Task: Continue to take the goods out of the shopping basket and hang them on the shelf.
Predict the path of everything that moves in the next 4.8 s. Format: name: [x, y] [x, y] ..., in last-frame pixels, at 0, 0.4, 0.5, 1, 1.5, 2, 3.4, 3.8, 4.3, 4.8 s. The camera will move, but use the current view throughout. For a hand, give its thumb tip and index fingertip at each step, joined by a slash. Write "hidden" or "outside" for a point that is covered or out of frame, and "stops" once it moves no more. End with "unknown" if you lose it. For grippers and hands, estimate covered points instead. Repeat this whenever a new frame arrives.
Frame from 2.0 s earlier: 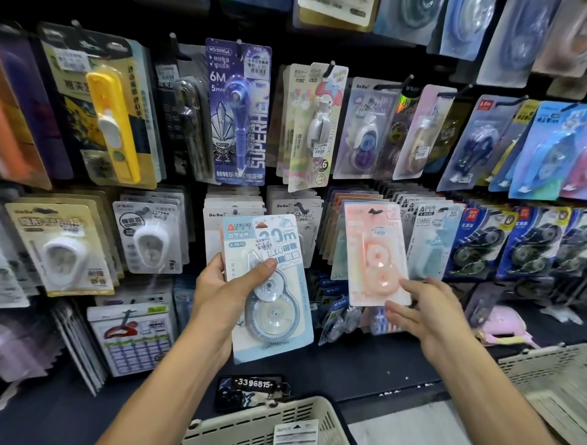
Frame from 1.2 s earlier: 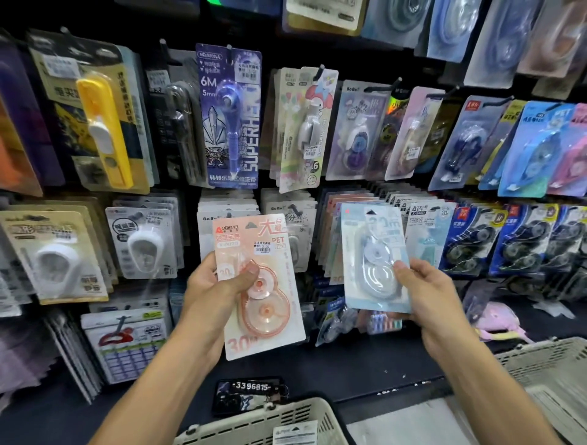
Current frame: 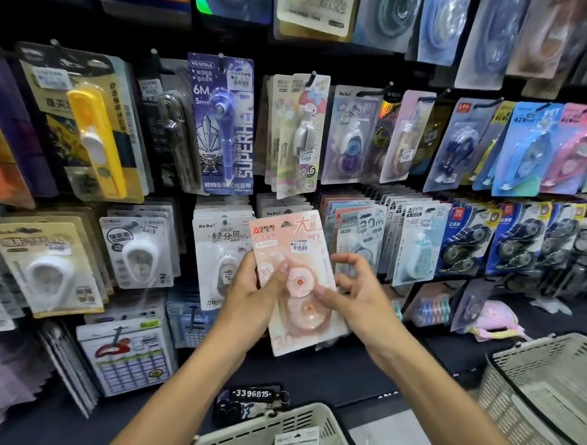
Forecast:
pink correction tape pack: [298, 282] [378, 269] [374, 271] [376, 260] [360, 246] [336, 225] hidden hidden [316, 278] [316, 278]
left hand: [287, 267]/[283, 254] [233, 327]/[239, 280] [231, 326]/[237, 277] [246, 301]/[244, 251] [243, 302]/[243, 252] [238, 310]/[243, 259] outside outside outside/[246, 440] outside
right hand: [317, 282]/[332, 257] [390, 269]/[384, 257] [393, 269]/[385, 256] [391, 262]/[386, 251] [345, 276]/[351, 238] [330, 258]/[329, 223] outside outside outside outside

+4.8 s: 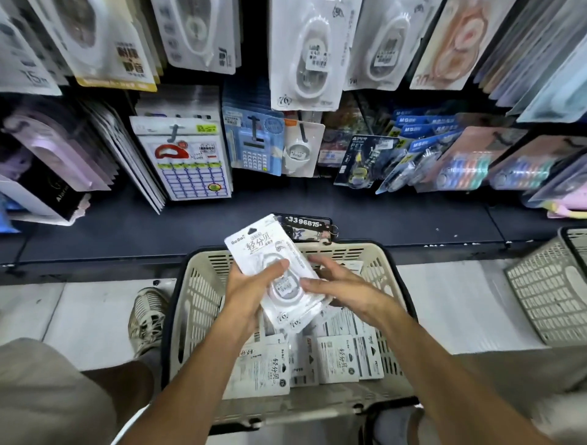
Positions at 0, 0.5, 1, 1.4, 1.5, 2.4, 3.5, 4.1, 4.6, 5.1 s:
white correction tape pack: hidden hidden hidden hidden hidden hidden [328, 322] [335, 222] [364, 208] [470, 23]
white correction tape pack: hidden hidden hidden hidden hidden hidden [263, 298] [268, 227] [278, 191] [254, 13]
white correction tape pack: [273, 271] [316, 302] [305, 307] [305, 307] [305, 307] [305, 307] [305, 307] [305, 307] [305, 307] hidden
left hand: [288, 267]/[268, 253] [272, 301]/[244, 281] [261, 308]/[236, 281] [266, 342]/[254, 304] [270, 356]/[262, 311] [293, 359]/[273, 305] [272, 313]/[241, 286] [302, 255]/[267, 215] [307, 232]/[277, 163] [286, 57]/[255, 16]
right hand: [299, 285]/[299, 266] [286, 337]/[296, 331] [261, 351]/[264, 345] [312, 320]/[308, 329] [312, 329]/[307, 339] [320, 339]/[316, 362] [337, 320]/[329, 306] [347, 226]/[354, 151] [392, 167]/[398, 124] [514, 43]/[485, 39]

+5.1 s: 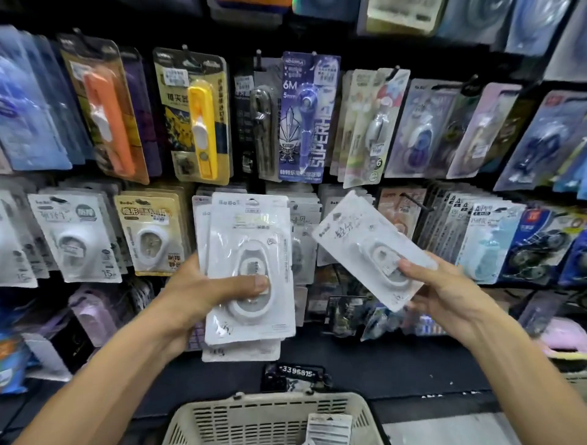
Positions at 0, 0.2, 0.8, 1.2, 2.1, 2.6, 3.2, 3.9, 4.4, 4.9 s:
white correction tape pack: [374, 250] [376, 241] [356, 238] hidden hidden hidden hidden hidden hidden hidden
white correction tape pack: hidden hidden [322, 256] [351, 251] [355, 233] hidden hidden hidden hidden hidden
white correction tape pack: hidden hidden hidden hidden [307, 276] [364, 245] [369, 231] hidden hidden hidden
white correction tape pack: [250, 268] [262, 266] [261, 260] [271, 265] [266, 289] [268, 278] [324, 250] [352, 239] [336, 216] [329, 209]
white correction tape pack: hidden hidden hidden hidden hidden hidden [278, 283] [264, 274] [271, 254] [288, 262]
white correction tape pack: [242, 349] [265, 348] [299, 343] [300, 352] [286, 367] [281, 357] [281, 360] [269, 348] [270, 330] [287, 340]
left hand: [263, 301]/[253, 257] [276, 299]/[267, 258] [275, 305]/[279, 261] [279, 303]/[286, 268] [305, 289]/[291, 265] [286, 278]/[274, 256] [299, 293]/[277, 253] [277, 277]/[261, 245] [285, 266]/[270, 239] [315, 285]/[295, 257]
right hand: [396, 267]/[389, 255] [387, 258]/[389, 260] [369, 272]/[378, 269] [379, 262]/[363, 266] [322, 287]/[322, 274] [375, 261]/[395, 254] [328, 274]/[327, 276] [357, 254]/[357, 254] [336, 228]/[343, 238] [307, 293]/[308, 290]

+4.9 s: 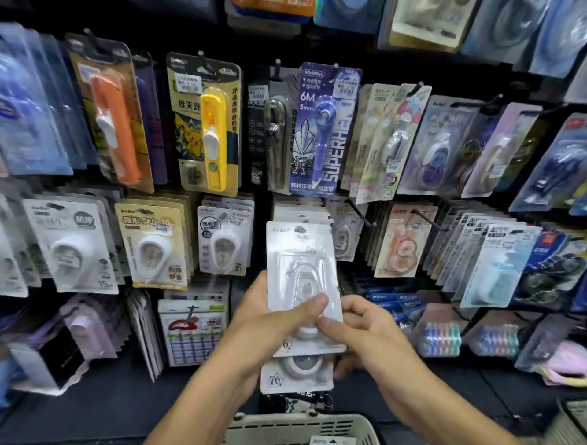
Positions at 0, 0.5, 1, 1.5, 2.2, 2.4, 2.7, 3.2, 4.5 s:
white correction tape pack: [305, 288] [384, 272] [361, 239] [353, 219] hidden hidden hidden hidden hidden
white correction tape pack: [296, 371] [282, 293] [286, 288] [328, 281] [360, 244] [350, 232] [348, 242] hidden hidden
left hand: [330, 312]/[307, 278] [285, 295]/[277, 259] [287, 291]/[276, 253] [318, 279]/[313, 263] [302, 304]/[302, 255] [299, 302]/[298, 257] [252, 416]/[252, 392] outside outside
right hand: [320, 319]/[319, 314] [397, 295]/[395, 286] [377, 267]/[375, 266] [346, 295]/[343, 297] [391, 262]/[381, 255] [367, 269]/[366, 247] [363, 365]/[353, 351] outside outside

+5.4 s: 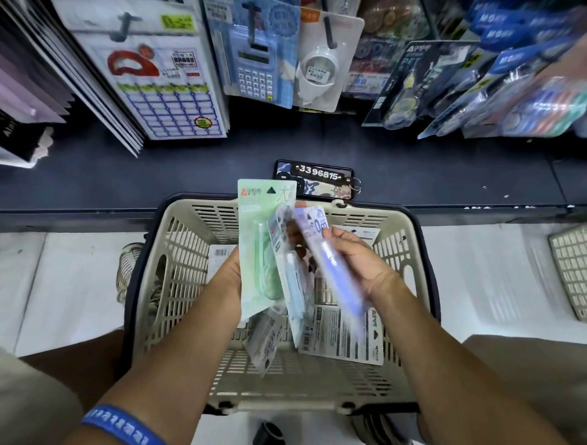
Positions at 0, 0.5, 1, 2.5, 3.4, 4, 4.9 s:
green correction tape pack: [263, 250] [294, 277] [288, 262] hidden hidden hidden hidden
light blue 30m correction tape pack: [293, 275] [320, 294] hidden hidden hidden [451, 296] outside
purple correction tape pack: [330, 266] [345, 291] [300, 327] [255, 282] [265, 267] outside hidden
pink correction tape pack: [341, 335] [341, 335] [341, 335] [284, 310] [285, 317] hidden hidden
light blue correction tape pack: [360, 236] [360, 236] [360, 236] [336, 299] [304, 288] hidden hidden
left hand: [275, 227]/[312, 241] [278, 232]/[314, 254] [309, 306]/[281, 280] [294, 316]/[284, 300] [307, 306]/[300, 281] [524, 139]/[458, 68] unknown
right hand: [316, 239]/[306, 236] [335, 261]/[319, 277] [334, 301]/[331, 287] [332, 303]/[345, 297] [312, 289]/[307, 298] outside unknown

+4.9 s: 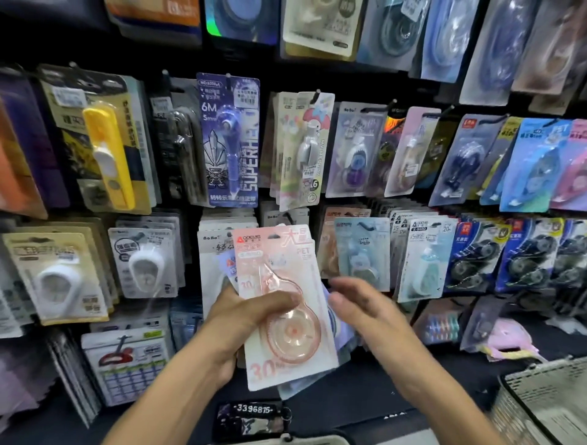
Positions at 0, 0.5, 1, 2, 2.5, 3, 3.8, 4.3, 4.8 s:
green correction tape pack: hidden hidden [273, 236] [281, 224] [279, 222] [252, 279] [266, 278] [300, 304] [373, 272]
light blue 30m correction tape pack: [307, 381] [270, 395] [274, 410] [278, 312] [282, 306] [300, 289] [367, 273] [347, 274] [347, 274]
purple correction tape pack: [339, 326] [282, 316] [283, 316] [382, 281] [374, 266] [361, 256] hidden hidden hidden
pink correction tape pack: [285, 306] [337, 269] [364, 270] [352, 227] hidden hidden hidden hidden hidden
left hand: [299, 309]/[284, 279] [288, 291]/[276, 270] [289, 287]/[275, 266] [286, 302]/[277, 265] [290, 294]/[276, 261] [279, 272]/[276, 260] [256, 270]/[256, 256] [289, 290]/[292, 280] [255, 310]/[253, 259]
right hand: [323, 303]/[327, 280] [360, 279]/[371, 271] [379, 294]/[391, 279] [413, 291]/[424, 289] [391, 296]/[404, 283] [327, 308]/[322, 301] [389, 297]/[413, 299] [307, 325]/[329, 283] [383, 285]/[389, 269]

